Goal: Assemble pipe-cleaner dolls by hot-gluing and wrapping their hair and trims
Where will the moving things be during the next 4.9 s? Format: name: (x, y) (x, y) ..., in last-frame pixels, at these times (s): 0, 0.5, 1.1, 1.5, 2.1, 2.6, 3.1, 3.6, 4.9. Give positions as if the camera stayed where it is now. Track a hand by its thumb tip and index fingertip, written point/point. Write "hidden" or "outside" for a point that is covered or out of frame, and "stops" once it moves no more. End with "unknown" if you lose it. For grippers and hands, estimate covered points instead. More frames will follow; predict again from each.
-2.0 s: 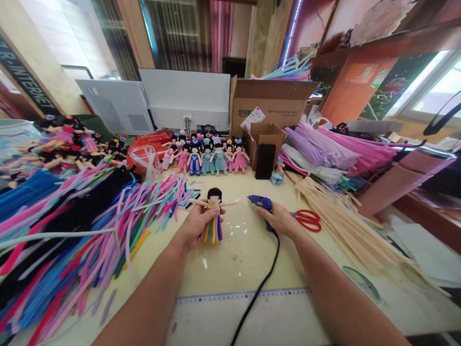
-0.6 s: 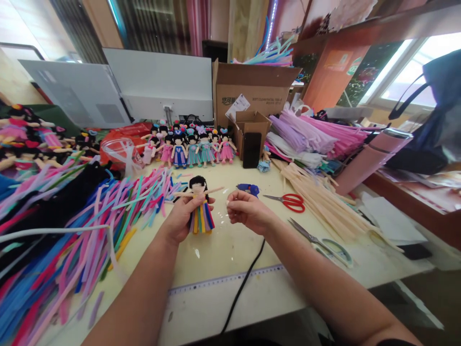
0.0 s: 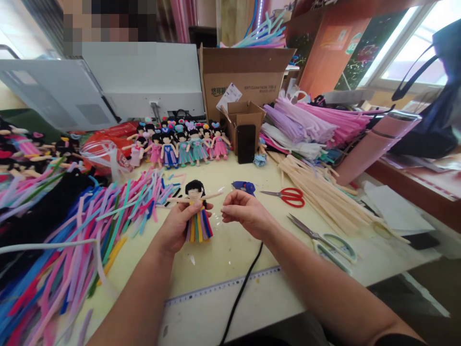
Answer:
pipe-cleaner doll with black hair and rainbow skirt: (197, 210) (200, 212) (200, 212) (201, 214) (205, 214) (212, 217) (213, 218) stops
left hand: (206, 202)/(205, 203) (208, 204)/(209, 205) (210, 206)/(209, 204) (207, 202)/(214, 198) (215, 205)/(214, 208) (222, 211)/(220, 208) (223, 213)/(222, 208) (225, 214)/(225, 209) (227, 215)/(226, 211)
right hand: (220, 209)/(227, 205) (221, 212)/(224, 208) (223, 210)/(226, 207) (225, 204)/(227, 204) (232, 199)/(228, 199) (226, 201)/(229, 203) stops

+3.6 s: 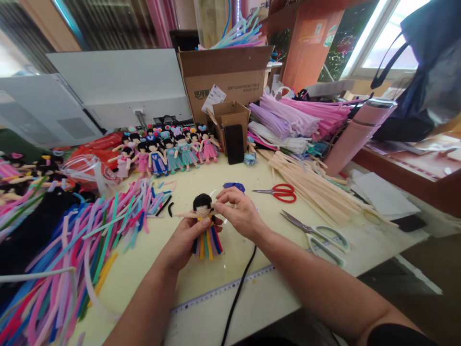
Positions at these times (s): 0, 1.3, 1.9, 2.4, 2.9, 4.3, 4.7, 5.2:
right hand: (213, 205)/(218, 211) (216, 205)/(219, 209) (217, 206)/(220, 210) (217, 204)/(220, 208) (216, 207)/(219, 210) (221, 200)/(225, 198) (216, 207)/(216, 208) (215, 209)/(218, 212)

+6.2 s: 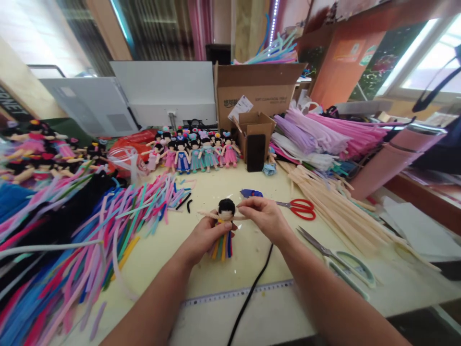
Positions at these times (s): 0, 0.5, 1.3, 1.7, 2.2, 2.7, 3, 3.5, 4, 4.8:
pipe-cleaner doll with black hair and rainbow skirt: (225, 229) (217, 227) (204, 233) (205, 233) (221, 231) (220, 232) (212, 227) (193, 216) (186, 207) (189, 212)
left hand: (235, 224)/(232, 221) (228, 219)/(226, 218) (203, 213)/(217, 219) (206, 210)/(218, 220) (225, 215)/(228, 219) (224, 214)/(229, 217) (216, 211)/(220, 213) (195, 199)/(199, 204) (188, 194)/(191, 197) (185, 198)/(191, 196)
right hand: (239, 209)/(240, 209) (243, 203)/(242, 198) (251, 194)/(254, 208) (251, 195)/(255, 213) (232, 214)/(236, 218) (239, 207)/(243, 211) (254, 193)/(258, 198) (323, 74)/(331, 93) (265, 77)/(263, 75) (258, 114)/(260, 118)

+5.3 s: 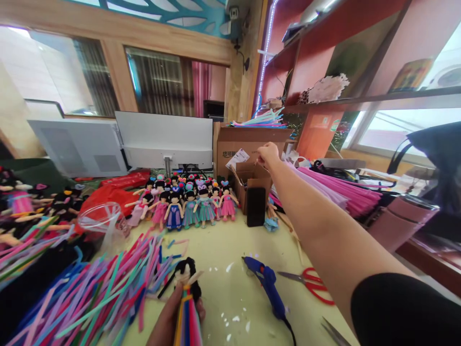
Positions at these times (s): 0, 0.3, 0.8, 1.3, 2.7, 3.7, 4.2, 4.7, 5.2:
pipe-cleaner doll with black hair and rainbow skirt: (187, 303) (186, 297) (187, 297) (187, 291) (170, 302) (131, 306) (136, 304) (140, 302) (127, 306)
left hand: (186, 279)/(193, 273) (183, 279)/(191, 274) (184, 278)/(187, 266) (185, 278)/(196, 278) (157, 280)/(177, 287) (115, 284)/(137, 295) (121, 281)/(143, 293) (126, 282)/(147, 292) (110, 286)/(134, 294)
right hand: (253, 149)/(255, 149) (248, 166)/(250, 169) (251, 167)/(254, 168) (270, 169)/(269, 174) outside (214, 345)/outside (219, 337)/(214, 337) (217, 332)/(214, 337) (239, 326)/(232, 324)

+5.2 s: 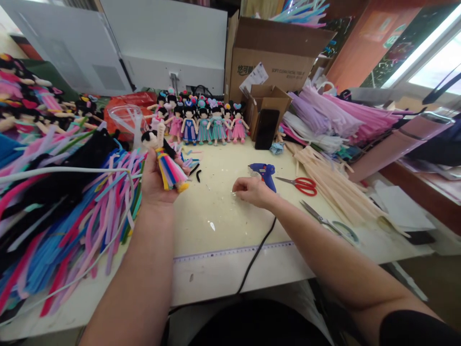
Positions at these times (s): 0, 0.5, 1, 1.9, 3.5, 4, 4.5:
pipe-cleaner doll with black hair and rainbow skirt: (164, 162) (167, 162) (168, 162) (170, 162) hidden (198, 176) (197, 178)
right hand: (240, 195)/(235, 194) (235, 201)/(231, 204) (254, 219)/(252, 223) (271, 194)/(274, 198) (261, 91)/(260, 90) (270, 104)/(278, 98) (256, 133)/(270, 131)

